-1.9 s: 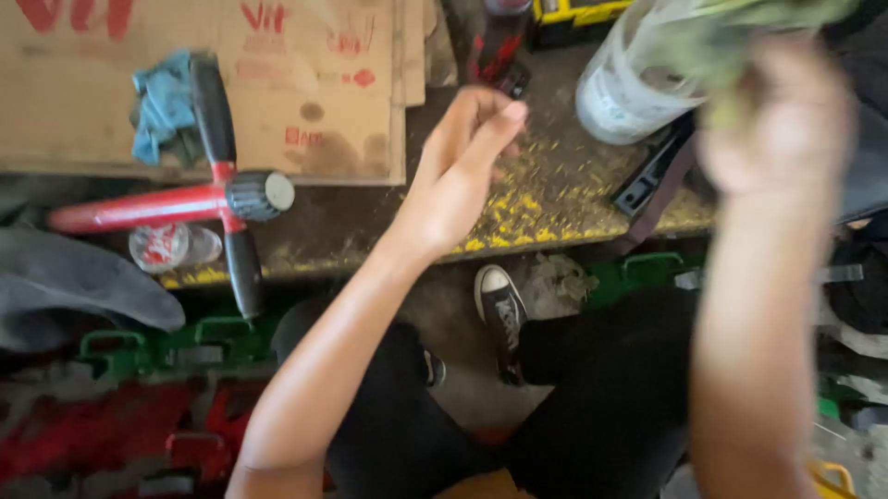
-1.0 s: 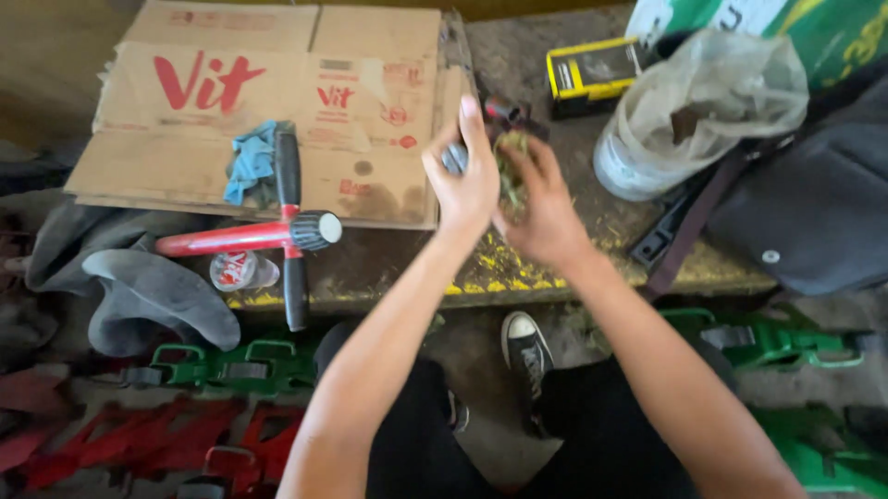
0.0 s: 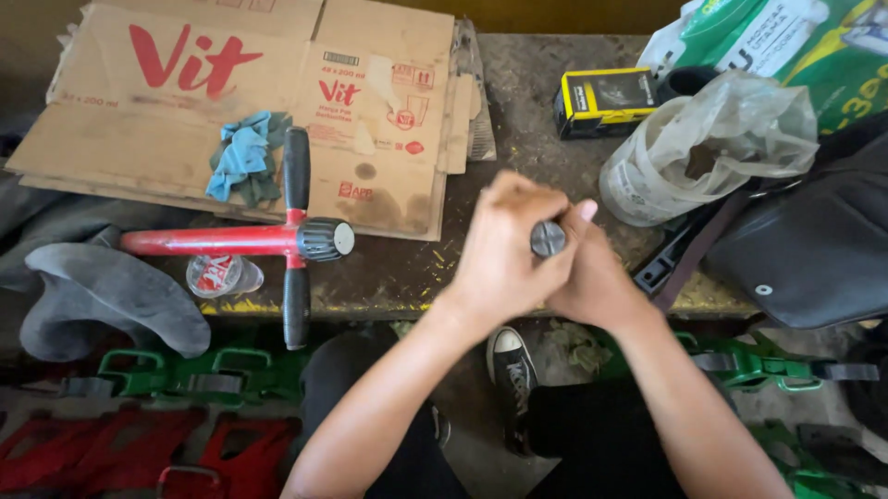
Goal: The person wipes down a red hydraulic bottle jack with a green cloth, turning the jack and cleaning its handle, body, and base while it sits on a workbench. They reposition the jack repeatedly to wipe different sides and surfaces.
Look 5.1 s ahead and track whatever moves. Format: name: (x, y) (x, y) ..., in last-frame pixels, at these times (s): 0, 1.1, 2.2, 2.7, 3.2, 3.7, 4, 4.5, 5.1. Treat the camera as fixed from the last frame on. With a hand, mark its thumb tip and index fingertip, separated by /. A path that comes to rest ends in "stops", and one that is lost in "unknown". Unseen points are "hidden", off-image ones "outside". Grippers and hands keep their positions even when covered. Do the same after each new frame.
red hydraulic bottle jack: (537, 238) (520, 234) (526, 231) (525, 229) (530, 230) (521, 233) (517, 230) (524, 225) (548, 227)
green cloth: hidden hidden (589, 181) (542, 182) (553, 210) (562, 233) (560, 259) (553, 253) (558, 235)
left hand: (588, 226)/(567, 228) (564, 229)/(582, 216) (567, 226)/(572, 217) (564, 225)/(572, 211) (557, 232)/(571, 215) (550, 234)/(562, 215) (549, 229)/(557, 212) (551, 222)/(559, 211) (575, 226)/(577, 218)
right hand: (531, 270)/(532, 234) (501, 243)/(500, 218) (599, 170)/(588, 166) (550, 187)/(529, 179) (565, 189)/(542, 184) (569, 206)/(560, 188) (555, 230)/(560, 221) (554, 223)/(556, 221) (555, 219)/(553, 207)

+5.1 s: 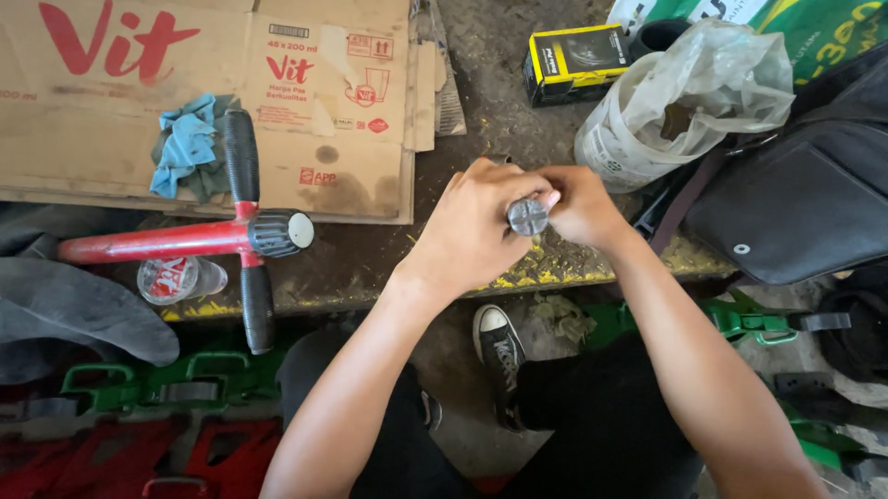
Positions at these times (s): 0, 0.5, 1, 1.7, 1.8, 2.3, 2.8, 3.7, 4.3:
red hydraulic bottle jack: (518, 211) (517, 217) (517, 209) (518, 202) (521, 192) (526, 155) (531, 156) stops
green cloth: (531, 216) (534, 196) (530, 241) (511, 256) (506, 257) (545, 194) (541, 192) (494, 131) hidden
left hand: (546, 208)/(547, 199) (545, 208)/(543, 203) (551, 203)/(545, 198) (549, 199)/(537, 189) (553, 193)/(532, 186) (561, 154)/(539, 146) (546, 211)/(470, 180) (489, 196)/(500, 137) (575, 157)/(554, 150)
right hand: (528, 200)/(525, 186) (541, 202)/(542, 186) (526, 223)/(524, 205) (500, 235)/(495, 217) (506, 239)/(503, 221) (522, 194)/(542, 168) (514, 197)/(552, 164) (545, 175)/(575, 142) (597, 156)/(587, 116)

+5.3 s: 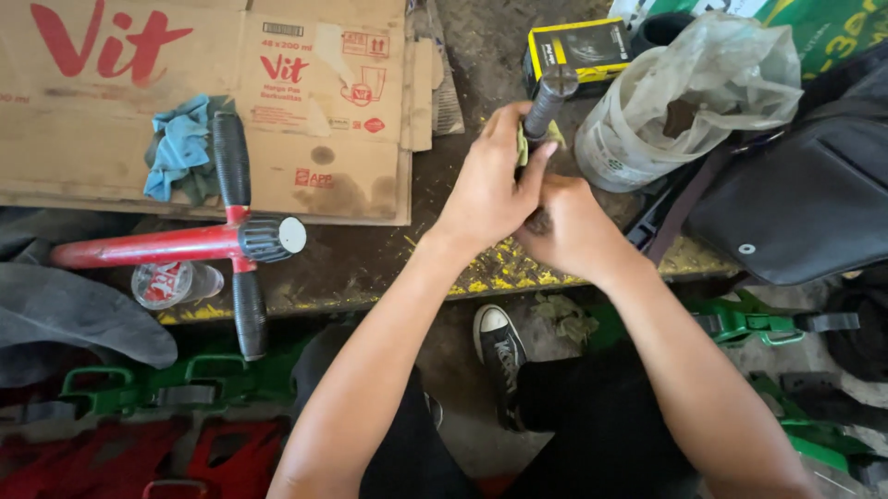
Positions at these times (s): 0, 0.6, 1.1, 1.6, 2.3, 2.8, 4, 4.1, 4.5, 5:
green cloth: (530, 143) (519, 155) (505, 139) (503, 133) (526, 135) (546, 147) (530, 132) (530, 136) (529, 131) (610, 102)
left hand: (550, 147)/(536, 108) (504, 172)/(531, 108) (513, 153)/(519, 109) (539, 157)/(531, 114) (532, 152)/(537, 112) (550, 157)/(541, 107) (546, 144)/(537, 100) (526, 132)/(524, 104) (522, 151)/(521, 106) (536, 151)/(530, 100)
right hand: (521, 229)/(517, 202) (548, 159)/(557, 127) (539, 171)/(540, 163) (500, 198)/(501, 191) (535, 162)/(549, 127) (562, 168)/(566, 136) (565, 185)/(573, 102) (561, 180)/(570, 102) (550, 151)/(562, 110) (633, 113)/(628, 92)

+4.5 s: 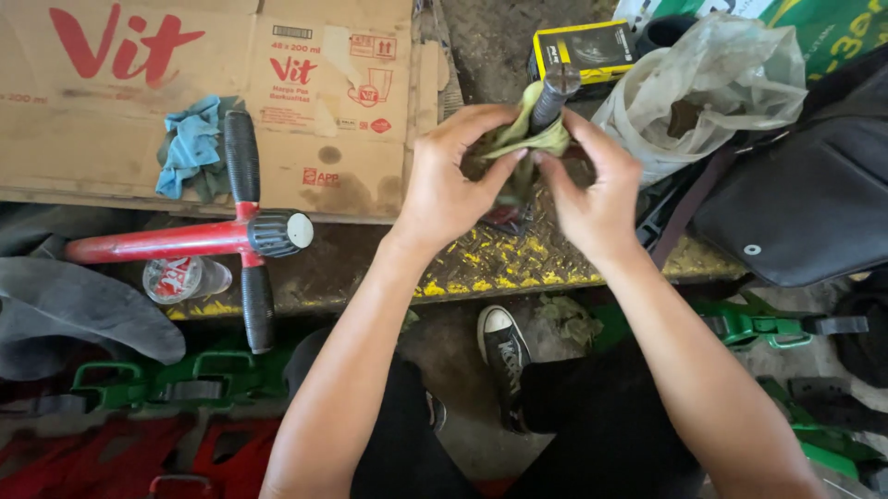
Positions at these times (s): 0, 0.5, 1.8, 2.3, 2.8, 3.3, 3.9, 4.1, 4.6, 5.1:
red hydraulic bottle jack: (534, 146) (524, 144) (540, 146) (540, 146) (529, 163) (512, 192) (515, 202) (518, 208) stops
green cloth: (524, 134) (602, 105) (528, 89) (573, 68) (617, 75) (535, 111) (552, 113) (547, 115) (547, 130) (544, 126)
left hand: (517, 154)/(515, 110) (531, 153)/(524, 104) (500, 137)/(498, 115) (546, 144)/(552, 98) (539, 163)/(488, 79) (533, 183)/(527, 161) (547, 176)/(530, 158) (533, 181)/(529, 158) (538, 182)/(536, 160) (543, 184)/(539, 136)
right hand: (546, 154)/(556, 113) (625, 116)/(620, 95) (585, 65)/(577, 38) (610, 58)/(575, 56) (642, 49)/(649, 31) (536, 89)/(524, 77) (567, 88)/(559, 76) (559, 111)/(548, 85) (618, 89)/(574, 141) (570, 89)/(546, 122)

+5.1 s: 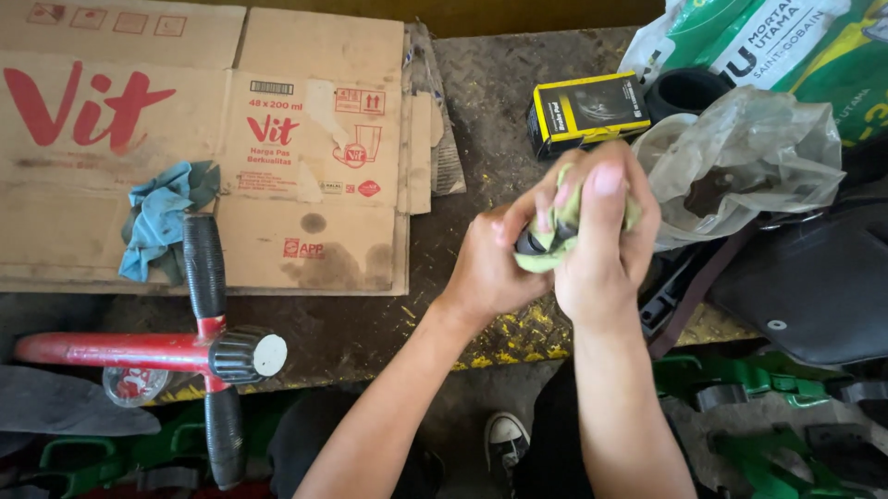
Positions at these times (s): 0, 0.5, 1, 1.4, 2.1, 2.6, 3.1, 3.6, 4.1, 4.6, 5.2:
red hydraulic bottle jack: (531, 243) (529, 225) (464, 202) (454, 200) (425, 197) (441, 198) (428, 196) (458, 202) (457, 203) (458, 200) (453, 194)
green cloth: (572, 219) (580, 189) (513, 177) (519, 180) (472, 178) (457, 184) (450, 204) (440, 207) (428, 210) (440, 217) (447, 204)
left hand: (566, 253)/(561, 198) (539, 237)/(545, 208) (488, 191)/(482, 168) (485, 165)/(476, 182) (382, 122)/(401, 145) (417, 137)/(452, 148) (403, 139)/(442, 132) (478, 170)/(491, 157) (490, 212)/(440, 190) (431, 235)/(441, 178) (487, 184)/(467, 174)
right hand: (608, 185)/(573, 205) (645, 161)/(585, 158) (503, 182)/(507, 158) (538, 168)/(514, 165) (463, 178)/(475, 172) (442, 222)/(456, 162) (393, 267)/(429, 203) (440, 220)/(456, 173) (449, 210)/(465, 176) (432, 220)/(465, 169) (456, 197)/(501, 201)

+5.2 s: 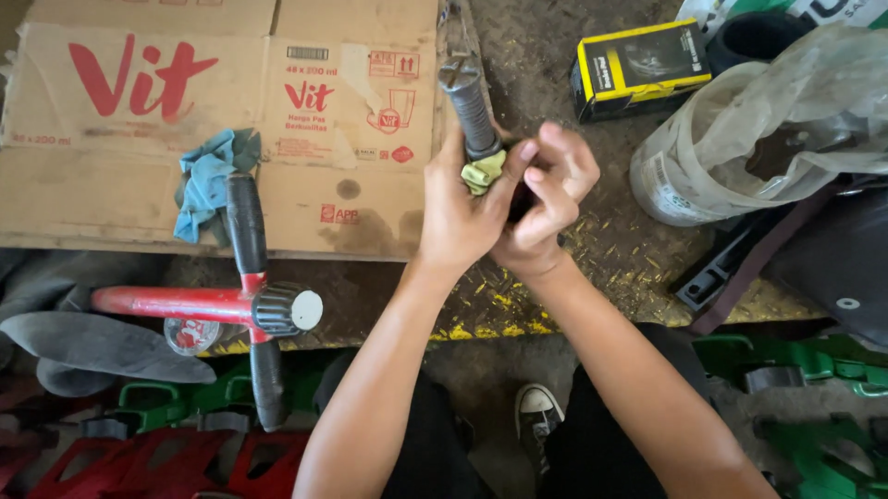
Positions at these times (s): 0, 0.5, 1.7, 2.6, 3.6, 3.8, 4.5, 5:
red hydraulic bottle jack: (490, 164) (481, 169) (614, 182) (630, 166) (659, 163) (675, 187) (682, 214) (613, 209)
green cloth: (483, 171) (478, 172) (563, 216) (601, 199) (568, 218) (601, 228) (625, 258) (535, 160)
left hand: (526, 150)/(506, 139) (525, 151)/(513, 140) (591, 236)/(560, 170) (618, 223)/(593, 137) (600, 232)/(545, 172) (645, 254)/(584, 174) (620, 174)/(607, 233) (508, 135)/(517, 156)
right hand: (493, 164)/(540, 167) (464, 209)/(497, 99) (659, 116)/(636, 129) (695, 86)/(666, 120) (758, 60)/(739, 101) (798, 77)/(763, 140) (769, 183)/(756, 204) (640, 152)/(653, 184)

